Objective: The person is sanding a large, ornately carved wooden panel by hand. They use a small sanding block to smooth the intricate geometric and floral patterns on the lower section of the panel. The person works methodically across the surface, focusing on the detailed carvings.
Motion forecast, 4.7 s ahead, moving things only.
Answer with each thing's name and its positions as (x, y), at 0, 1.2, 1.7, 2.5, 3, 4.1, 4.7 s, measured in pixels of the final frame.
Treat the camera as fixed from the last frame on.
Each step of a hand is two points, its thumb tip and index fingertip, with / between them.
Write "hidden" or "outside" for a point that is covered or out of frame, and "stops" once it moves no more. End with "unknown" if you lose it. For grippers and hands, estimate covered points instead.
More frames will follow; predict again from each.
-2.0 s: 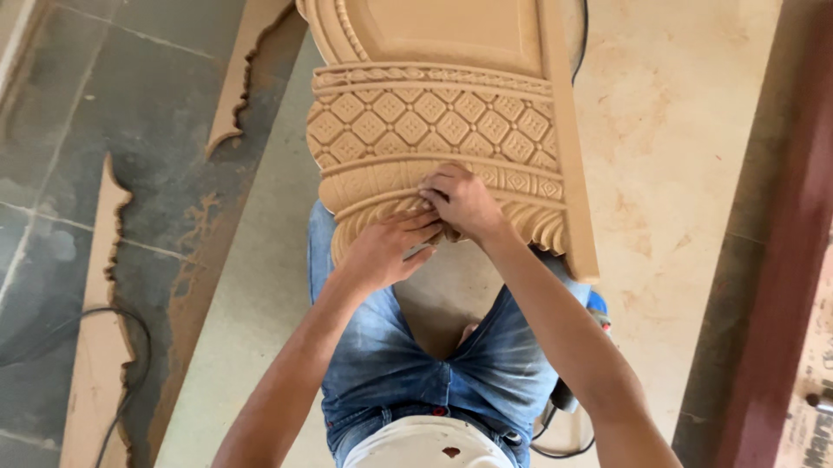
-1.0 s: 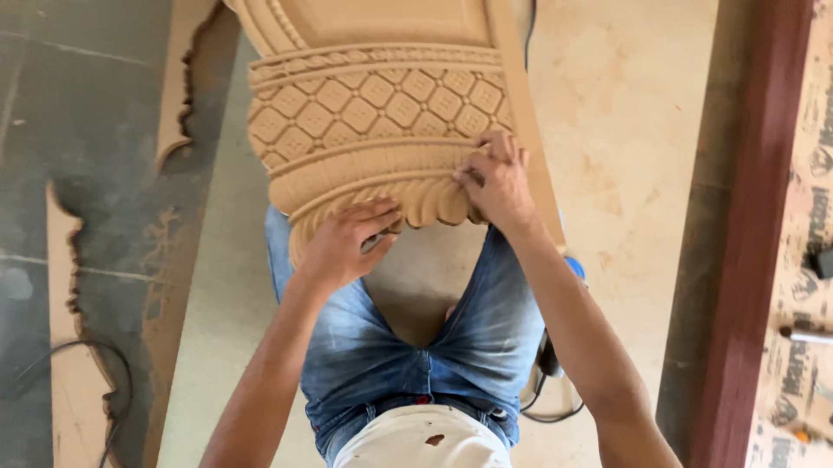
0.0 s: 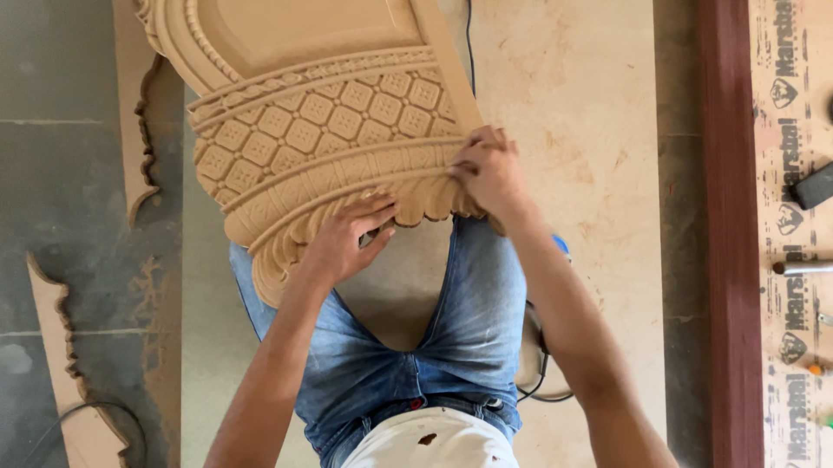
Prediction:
small piece of sandpaper: (457, 169) (280, 198) (239, 225) (311, 182) (454, 158) (393, 160) (248, 216)
left hand: (391, 234)/(397, 210) (385, 244)/(381, 232) (380, 248)/(378, 200) (384, 253)/(385, 205) (382, 247)/(384, 198) (383, 234)/(384, 204) (382, 235)/(386, 195)
right hand: (449, 171)/(455, 164) (278, 207)/(278, 197) (241, 234)/(239, 229) (313, 186)/(314, 183) (449, 161)/(460, 155) (389, 163)/(391, 154) (251, 225)/(255, 216)

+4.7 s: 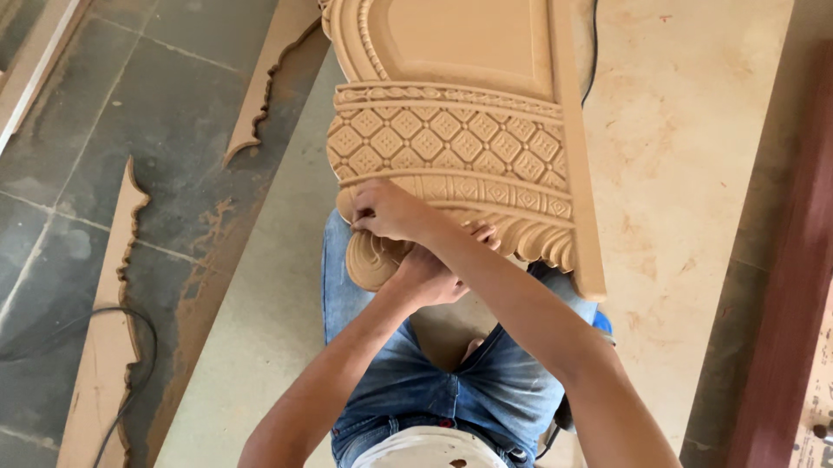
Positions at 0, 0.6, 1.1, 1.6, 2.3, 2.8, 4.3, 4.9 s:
small piece of sandpaper: (357, 218) (448, 202) (572, 214) (557, 196) (418, 173) (339, 181) (553, 193) (478, 177)
right hand: (356, 227)/(361, 221) (441, 210)/(447, 206) (571, 217)/(575, 210) (552, 199)/(559, 191) (411, 178)/(414, 172) (338, 187)/(338, 184) (546, 196)/(554, 191) (472, 180)/(475, 175)

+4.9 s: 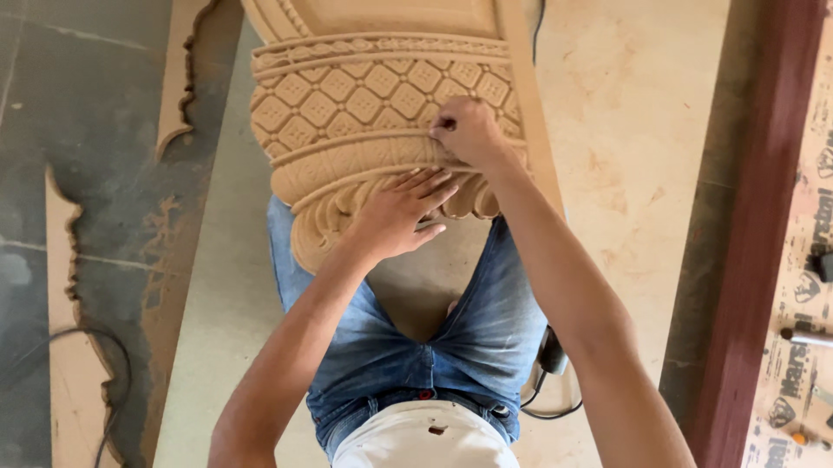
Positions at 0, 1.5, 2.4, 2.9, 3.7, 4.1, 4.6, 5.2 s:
small piece of sandpaper: (439, 129) hidden (280, 146) (307, 138) (405, 137) (475, 135) (439, 130) (365, 129)
left hand: (442, 228)/(453, 181) (377, 231)/(364, 180) (376, 215)/(366, 203) (374, 213)/(366, 185) (410, 136)/(411, 131) (476, 137)/(477, 132) (443, 132)/(442, 125) (358, 127)/(366, 123)
right hand: (433, 132)/(435, 126) (297, 286)/(283, 264) (277, 155)/(281, 146) (301, 147)/(307, 137) (479, 139)/(489, 130) (490, 137)/(498, 133) stops

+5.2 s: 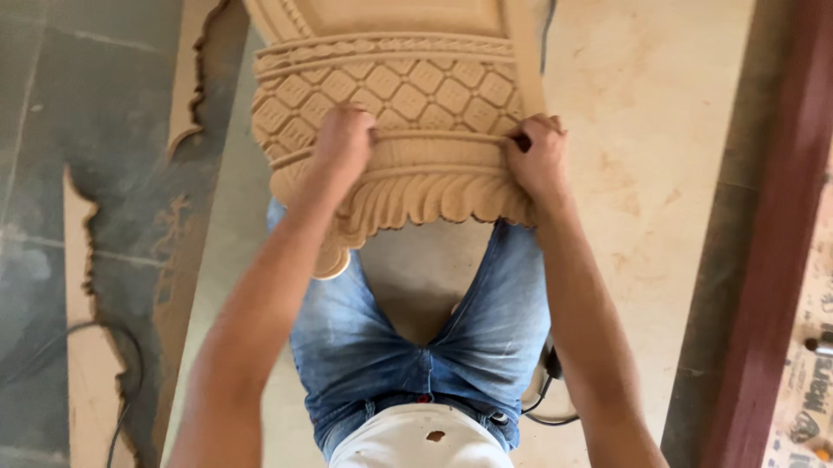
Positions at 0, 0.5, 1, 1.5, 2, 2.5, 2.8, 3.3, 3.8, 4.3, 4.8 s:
small piece of sandpaper: (371, 133) (397, 135) (363, 135) (354, 140) (333, 137) (245, 172) (256, 159) (261, 160) (322, 136) (300, 140) (326, 135)
left hand: (363, 130)/(372, 126) (388, 132)/(390, 139) (354, 129)/(358, 122) (342, 140)/(354, 137) (333, 140)/(333, 141) (243, 166)/(247, 163) (262, 157)/(258, 153) (265, 155)/(262, 152) (322, 137)/(321, 141) (304, 141)/(301, 139) (325, 134)/(330, 128)
right hand: (502, 140)/(510, 137) (506, 141)/(512, 136) (380, 137)/(386, 128) (379, 140)/(385, 131) (383, 135)/(387, 128) (384, 132)/(385, 126) (383, 132)/(384, 127) (384, 132)/(387, 125) (381, 133)/(386, 128) stops

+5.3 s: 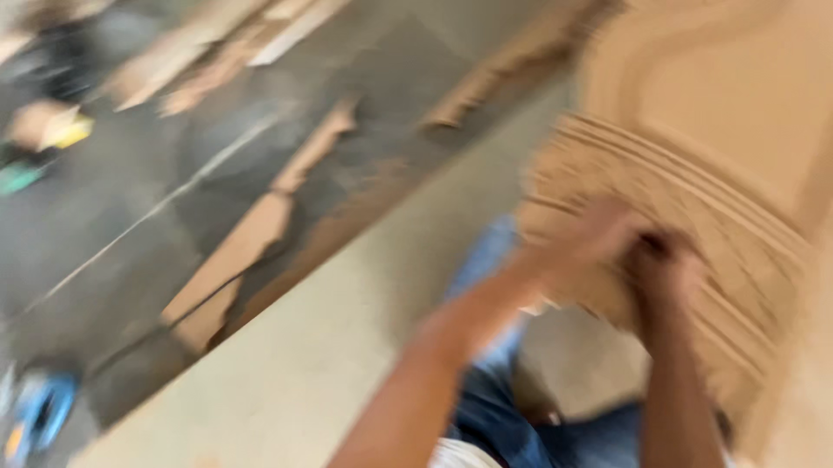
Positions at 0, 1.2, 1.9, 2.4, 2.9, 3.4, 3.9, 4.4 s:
left hand: (644, 231)/(646, 233) (626, 215)/(622, 217) (589, 206)/(591, 206) (627, 214)/(629, 216) (624, 216)/(632, 213) (622, 219)/(629, 216) (638, 221)/(632, 215) (636, 223)/(635, 216)
right hand: (641, 241)/(644, 235) (646, 236)/(655, 232) (651, 237)/(660, 233) (653, 235)/(660, 231) (651, 234)/(659, 230) (655, 234)/(664, 229) stops

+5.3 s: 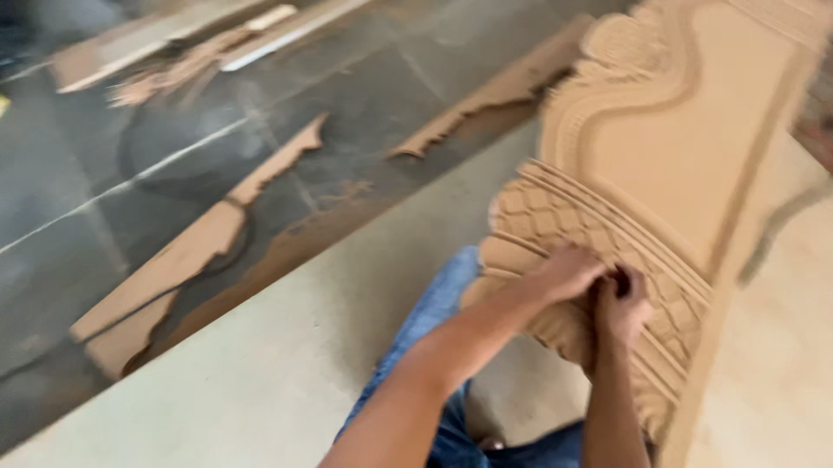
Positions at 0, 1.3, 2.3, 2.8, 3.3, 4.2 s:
small piece of sandpaper: hidden (504, 258) (678, 384) (700, 405) (587, 297) (660, 409)
left hand: (595, 270)/(602, 270) (515, 265)/(516, 259) (674, 380)/(682, 383) (693, 398)/(696, 400) (585, 291)/(586, 294) (660, 406)/(660, 403)
right hand: (609, 278)/(616, 263) (625, 314)/(629, 300) (720, 430)/(728, 416) (720, 432)/(727, 417) (730, 435)/(731, 420) (717, 431)/(723, 417)

